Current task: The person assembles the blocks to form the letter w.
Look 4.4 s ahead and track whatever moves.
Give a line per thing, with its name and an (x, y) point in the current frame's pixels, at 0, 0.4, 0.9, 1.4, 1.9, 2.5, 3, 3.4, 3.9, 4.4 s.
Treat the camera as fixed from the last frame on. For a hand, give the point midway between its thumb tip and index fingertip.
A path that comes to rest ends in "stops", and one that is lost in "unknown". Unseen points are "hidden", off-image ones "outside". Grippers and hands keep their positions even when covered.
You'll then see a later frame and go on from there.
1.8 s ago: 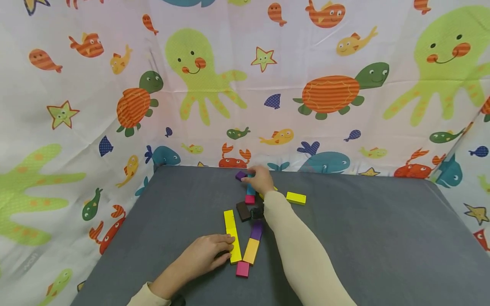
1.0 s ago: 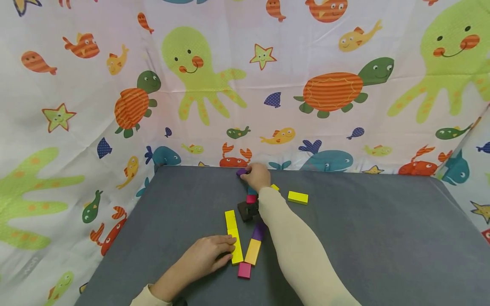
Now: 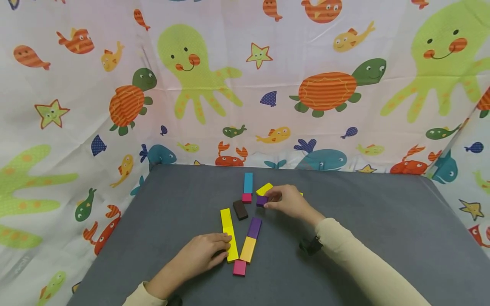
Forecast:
small purple cube: (262, 201) (263, 208) (262, 212) stops
yellow rectangular block: (302, 195) (302, 195) (302, 195) (302, 195) (302, 195) (302, 195) (302, 195) (302, 195) (302, 195) (292, 197)
right hand: (266, 201) (267, 208) (266, 211) (266, 212) (266, 212) (265, 213) (265, 213) (267, 210) (289, 191) (292, 196)

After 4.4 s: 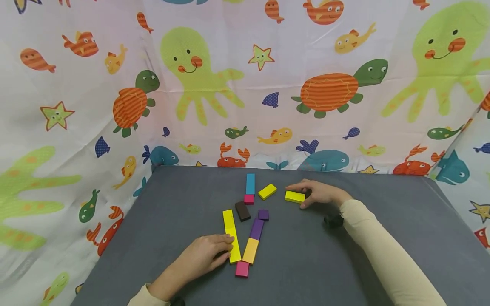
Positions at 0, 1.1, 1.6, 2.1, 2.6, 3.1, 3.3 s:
yellow rectangular block: (295, 197) (296, 198) (294, 217) (292, 230) (289, 232) (276, 231) (275, 230)
right hand: (294, 196) (296, 197) (293, 216) (292, 230) (291, 229) (279, 228) (278, 228)

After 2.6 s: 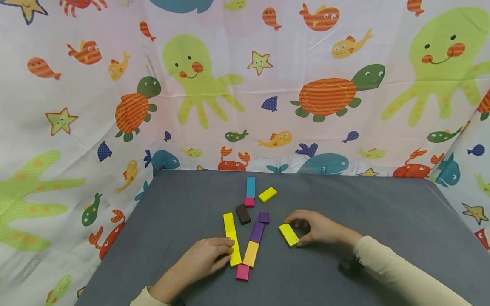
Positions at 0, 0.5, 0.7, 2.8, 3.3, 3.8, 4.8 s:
yellow rectangular block: (289, 235) (276, 234) stops
right hand: (290, 232) (279, 231) (278, 231) (276, 229) (277, 228) (279, 196) (271, 196)

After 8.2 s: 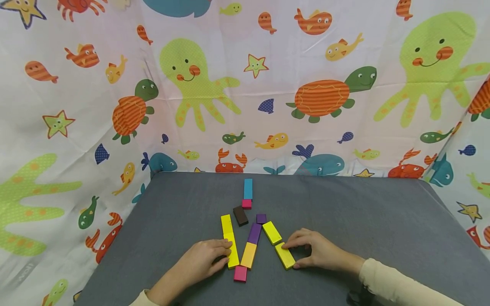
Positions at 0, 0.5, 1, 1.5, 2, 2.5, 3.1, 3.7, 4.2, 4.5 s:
small pink cube: (247, 203) (247, 203) (247, 203) (247, 203) (247, 203) (247, 203) (247, 204) (247, 206) (252, 201) (264, 208)
right hand: (288, 254) (287, 252) (286, 251) (286, 250) (287, 228) (256, 201) (249, 202) (250, 205) (255, 202) (266, 208)

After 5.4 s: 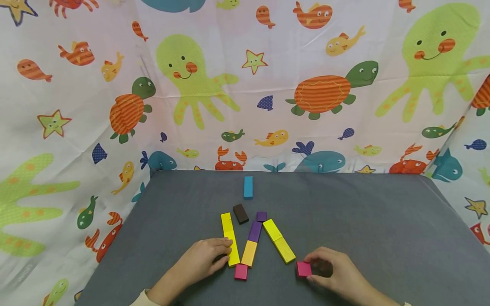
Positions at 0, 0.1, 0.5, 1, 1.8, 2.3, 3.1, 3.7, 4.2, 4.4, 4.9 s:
right hand: (305, 267) (304, 269) (301, 269) (299, 268) (299, 267) (299, 254) (247, 204) (244, 209) (244, 209) (245, 201) (250, 184)

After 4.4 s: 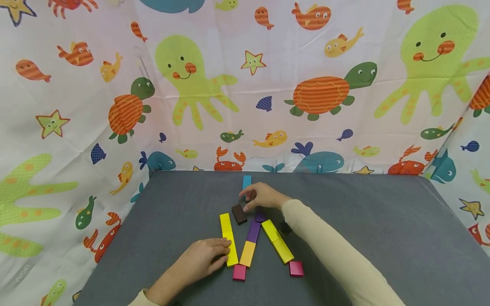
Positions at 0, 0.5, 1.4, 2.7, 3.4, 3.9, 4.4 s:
blue rectangular block: (247, 183) (247, 183) (247, 186) (248, 186) (248, 179) (269, 188) (305, 226)
right hand: (244, 201) (249, 185) (251, 184) (252, 184) (253, 178) (273, 187) (308, 225)

